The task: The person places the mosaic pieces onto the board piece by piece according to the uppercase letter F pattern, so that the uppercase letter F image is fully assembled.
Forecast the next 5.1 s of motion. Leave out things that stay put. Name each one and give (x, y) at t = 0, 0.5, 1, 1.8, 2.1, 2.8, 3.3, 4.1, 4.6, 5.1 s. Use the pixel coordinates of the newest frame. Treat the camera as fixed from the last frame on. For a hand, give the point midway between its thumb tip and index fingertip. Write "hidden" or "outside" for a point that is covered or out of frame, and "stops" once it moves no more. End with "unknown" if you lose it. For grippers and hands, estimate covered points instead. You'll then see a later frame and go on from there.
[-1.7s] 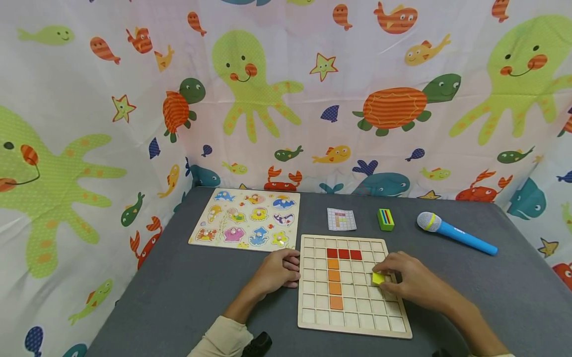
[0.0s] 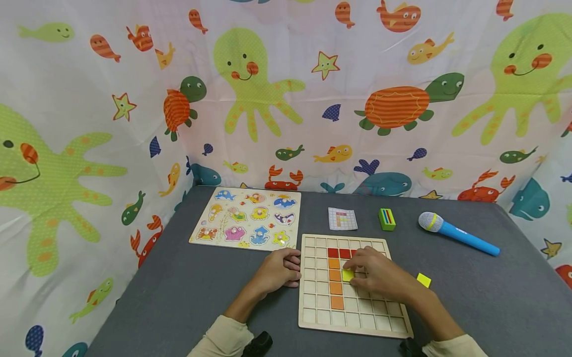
right hand: (347, 274) (348, 276) (353, 273) (379, 273) (389, 273) (410, 277) (422, 279) (422, 280) (422, 279) (417, 279)

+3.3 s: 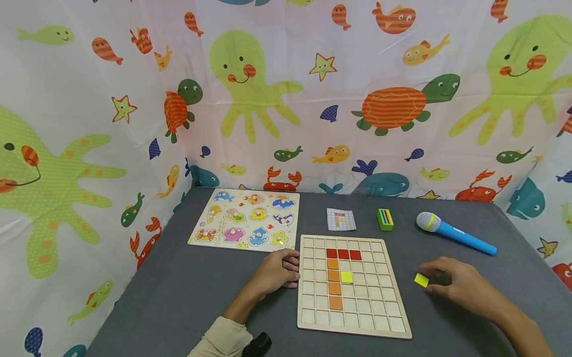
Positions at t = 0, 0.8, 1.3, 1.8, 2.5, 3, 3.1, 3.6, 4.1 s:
yellow square mosaic tile: (421, 280) (421, 280) (422, 280) (418, 279) (397, 274) (380, 273) (378, 273) (367, 275) (363, 276)
right hand: (420, 279) (420, 280) (420, 279) (415, 279) (395, 275) (377, 274) (375, 274) (365, 275) (361, 276)

